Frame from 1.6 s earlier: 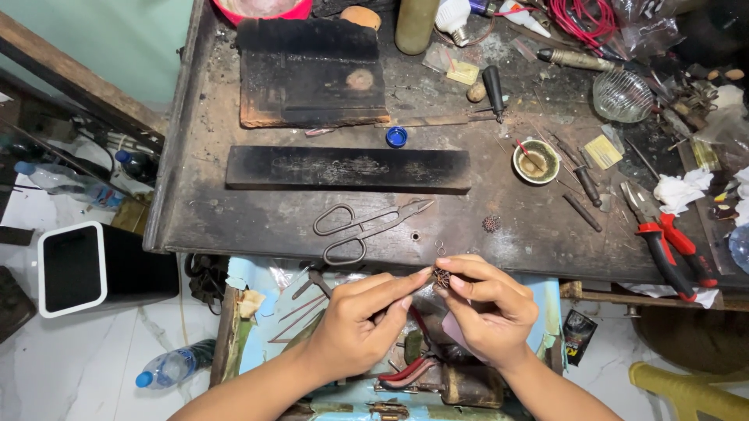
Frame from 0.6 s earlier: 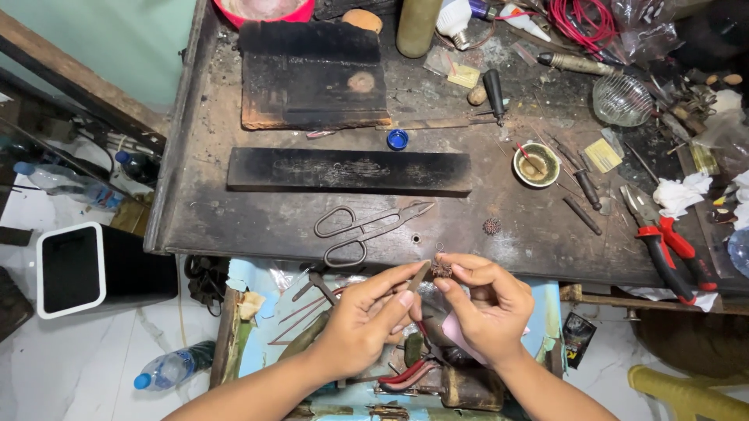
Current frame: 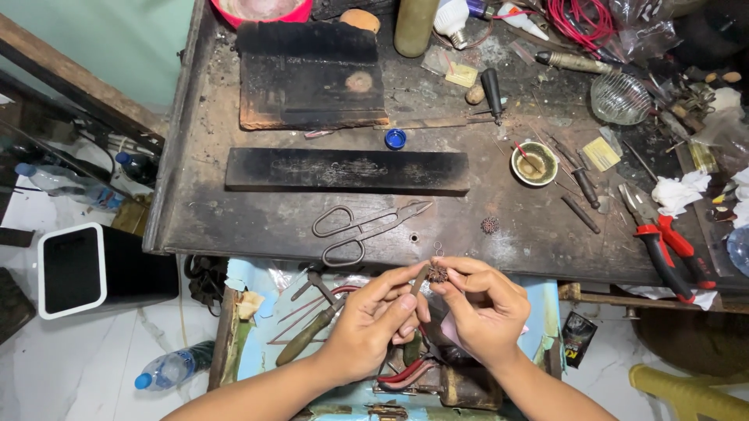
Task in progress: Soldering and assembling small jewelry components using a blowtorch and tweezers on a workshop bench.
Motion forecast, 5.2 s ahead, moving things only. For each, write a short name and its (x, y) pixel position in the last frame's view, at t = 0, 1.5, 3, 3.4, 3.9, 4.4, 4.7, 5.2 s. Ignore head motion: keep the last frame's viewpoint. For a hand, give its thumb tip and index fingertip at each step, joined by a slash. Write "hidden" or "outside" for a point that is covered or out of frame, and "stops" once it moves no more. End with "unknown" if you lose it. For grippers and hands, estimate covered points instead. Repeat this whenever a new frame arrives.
flat metal tweezers: (413, 290) (412, 298) (399, 305) (398, 305) (396, 295) (394, 301) (392, 291) (397, 288)
small beaded copper jewelry piece: (437, 274) (447, 276) (446, 285) (445, 284) (441, 286) (432, 289) (421, 288) (421, 292)
left hand: (413, 303)/(427, 266) (415, 305)/(433, 274) (407, 309)/(432, 284) (405, 308)/(433, 283) (408, 306)/(417, 281) (414, 308)/(418, 289) (410, 299)/(410, 286) (410, 296)/(418, 287)
right hand: (437, 282)/(453, 292) (449, 282)/(459, 274) (454, 282)/(455, 295) (454, 282)/(455, 295) (442, 294)/(460, 294) (425, 298)/(447, 293) (429, 297)/(436, 290) (422, 304)/(435, 292)

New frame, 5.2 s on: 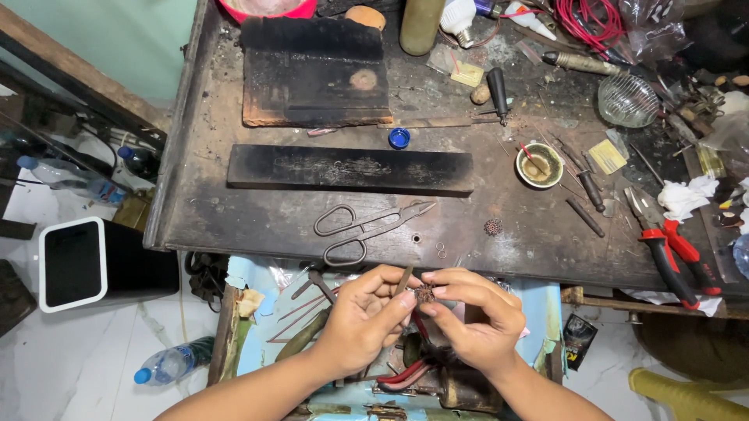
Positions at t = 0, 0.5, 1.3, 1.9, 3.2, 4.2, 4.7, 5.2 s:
flat metal tweezers: (399, 289) (398, 290) (405, 300) (407, 300) (408, 299) (402, 287) (415, 290) (417, 296)
small beaded copper jewelry piece: (424, 294) (424, 297) (428, 309) (429, 312) (429, 312) (434, 279) (438, 276) (444, 279)
left hand: (412, 297)/(420, 288) (412, 301)/(418, 290) (415, 310)/(418, 314) (417, 313)/(420, 317) (416, 313)/(420, 317) (402, 299)/(420, 267) (413, 304)/(424, 269) (415, 307)/(430, 275)
right hand: (424, 306)/(438, 294) (420, 309)/(449, 288) (431, 320)/(438, 305) (430, 318)/(438, 311) (434, 318)/(437, 308) (441, 289)/(452, 280) (437, 288)/(450, 284) (448, 285)/(454, 293)

